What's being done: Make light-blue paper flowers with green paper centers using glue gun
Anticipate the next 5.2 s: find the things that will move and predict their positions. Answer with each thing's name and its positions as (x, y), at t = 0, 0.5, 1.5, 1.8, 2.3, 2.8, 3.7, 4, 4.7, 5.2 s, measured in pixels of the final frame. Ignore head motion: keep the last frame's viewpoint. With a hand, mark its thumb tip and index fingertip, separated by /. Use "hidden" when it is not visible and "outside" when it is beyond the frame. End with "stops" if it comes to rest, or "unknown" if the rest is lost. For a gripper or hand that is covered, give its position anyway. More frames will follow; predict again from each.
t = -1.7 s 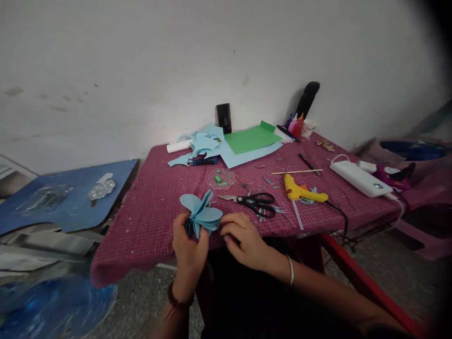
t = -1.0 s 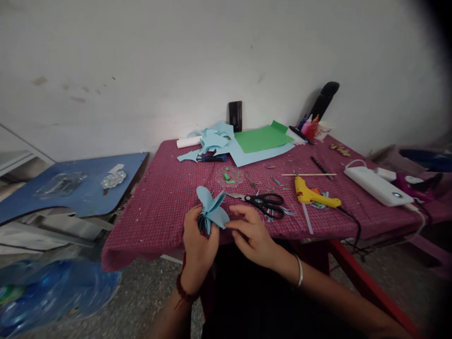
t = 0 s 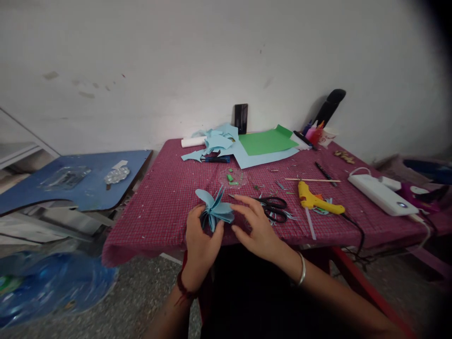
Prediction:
light-blue paper flower: (215, 209) (213, 208) (212, 208) (213, 203) (214, 209) (210, 206) (210, 208) (214, 209) (215, 200) (214, 200)
left hand: (218, 221)/(206, 207) (218, 221)/(204, 207) (225, 229)/(197, 204) (212, 226)/(183, 209) (204, 229)/(201, 228) (209, 229)/(198, 221) (210, 236)/(201, 216) (212, 227)/(203, 216) (220, 229)/(215, 218) (217, 228)/(211, 214)
right hand: (237, 225)/(230, 209) (234, 223)/(227, 207) (230, 213)/(222, 213) (229, 209)/(224, 212) (231, 217)/(225, 218) (226, 218)/(219, 218) (227, 217)/(220, 216) (229, 217)/(224, 205) (217, 226)/(222, 215) (220, 222)/(223, 221)

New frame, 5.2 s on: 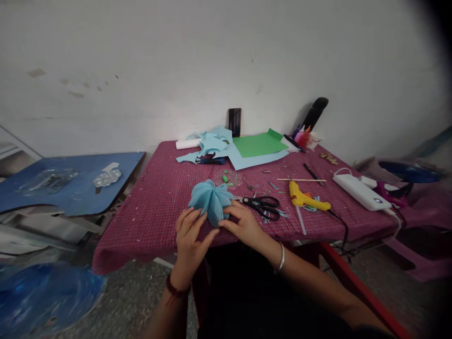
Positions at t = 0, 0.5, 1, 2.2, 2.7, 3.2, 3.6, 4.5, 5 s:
left hand: (214, 227)/(209, 213) (214, 226)/(210, 215) (199, 222)/(201, 221) (214, 229)/(216, 230) (215, 229)/(217, 228) (210, 224)/(214, 216) (215, 225)/(214, 214) (214, 224)/(217, 225) (212, 225)/(216, 226)
right hand: (218, 221)/(220, 220) (222, 215)/(221, 225) (225, 216)/(223, 224) (232, 213)/(224, 209) (223, 217)/(221, 218) (225, 213)/(223, 223) (221, 219)/(220, 226) (223, 222)/(223, 228) (223, 223)/(222, 229)

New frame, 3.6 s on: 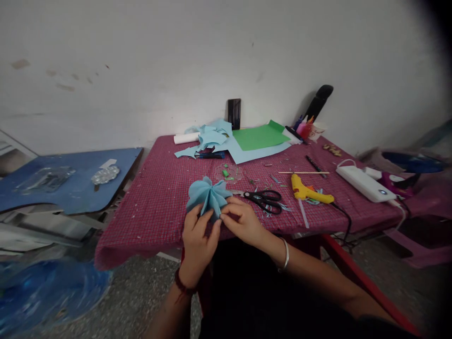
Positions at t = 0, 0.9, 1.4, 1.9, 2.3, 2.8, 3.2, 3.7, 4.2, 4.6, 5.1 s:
left hand: (215, 221)/(214, 210) (215, 220)/(218, 221) (213, 221)/(217, 222) (214, 222)/(207, 217) (204, 219)/(205, 218) (201, 219)/(204, 217) (202, 219)/(203, 218) (202, 219)/(205, 217) (200, 218)/(202, 220) (199, 220)/(201, 224) (208, 221)/(203, 218)
right hand: (221, 214)/(221, 222) (224, 218)/(224, 224) (224, 219)/(223, 224) (225, 220)/(222, 224) (226, 221)/(222, 224) (226, 221)/(223, 225) (227, 221)/(223, 225) (224, 224)/(217, 227) (227, 220)/(223, 207) (224, 226)/(213, 221) (233, 226)/(223, 217)

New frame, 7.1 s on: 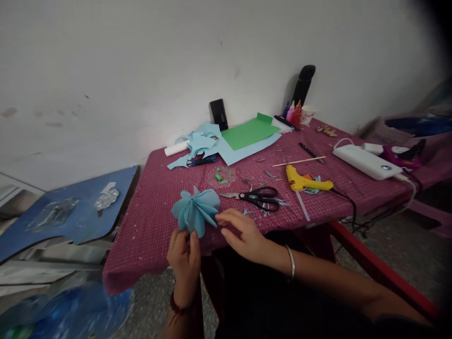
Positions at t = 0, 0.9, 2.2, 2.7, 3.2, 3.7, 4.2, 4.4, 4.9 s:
light-blue paper flower: (196, 209) (201, 215) (174, 183) (180, 187) (187, 192) (195, 190) (201, 192) (204, 195) (210, 194)
small green paper piece: (246, 182) (246, 182) (246, 182) (246, 182) (240, 179) (233, 175) (223, 175) (220, 176) (208, 179)
left hand: (192, 233)/(194, 243) (208, 238)/(200, 251) (177, 198)/(171, 205) unknown
right hand: (225, 231)/(215, 221) (214, 247)/(205, 240) (268, 179)/(269, 184) (256, 168)/(255, 172) (245, 183)/(244, 184) (228, 169)/(231, 173) (221, 170)/(223, 174) (214, 171)/(218, 173) (208, 177)/(208, 177)

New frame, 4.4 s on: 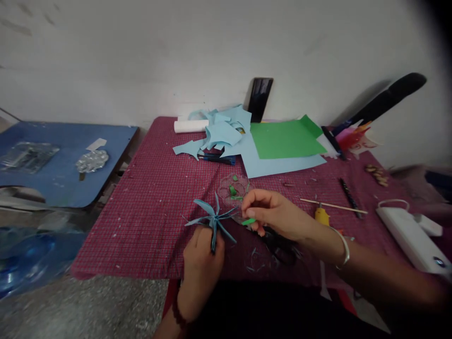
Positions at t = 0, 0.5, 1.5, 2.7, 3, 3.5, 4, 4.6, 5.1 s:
light-blue paper flower: (214, 221) (220, 220) (218, 213) (219, 229) (224, 228) (229, 233) (233, 237) (226, 238) (225, 245)
small green paper piece: (249, 221) (234, 225) (236, 209) (241, 219) (243, 218) (245, 218) (242, 213) (234, 211) (232, 214)
left hand: (214, 232)/(217, 240) (224, 234)/(230, 233) (230, 229)/(229, 227) (211, 222)/(219, 223) (220, 233)/(223, 233) (223, 231)/(228, 230) (223, 227)/(224, 229) (209, 229)/(225, 225) (211, 245)/(225, 241)
right hand: (243, 213)/(245, 211) (235, 226)/(234, 222) (230, 214)/(224, 217) (234, 223)/(223, 226) (237, 228)/(225, 231) (237, 223)/(225, 219) (236, 220)/(224, 218) (229, 217)/(218, 217) (228, 220)/(216, 222)

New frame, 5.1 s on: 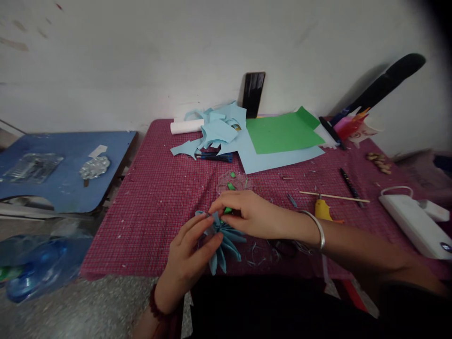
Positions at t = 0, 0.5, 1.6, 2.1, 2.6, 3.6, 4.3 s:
right hand: (224, 216)/(211, 218) (222, 217)/(213, 221) (210, 207)/(203, 216) (210, 206)/(204, 214) (210, 210)/(202, 216) (210, 211)/(205, 219) (209, 212)/(203, 221)

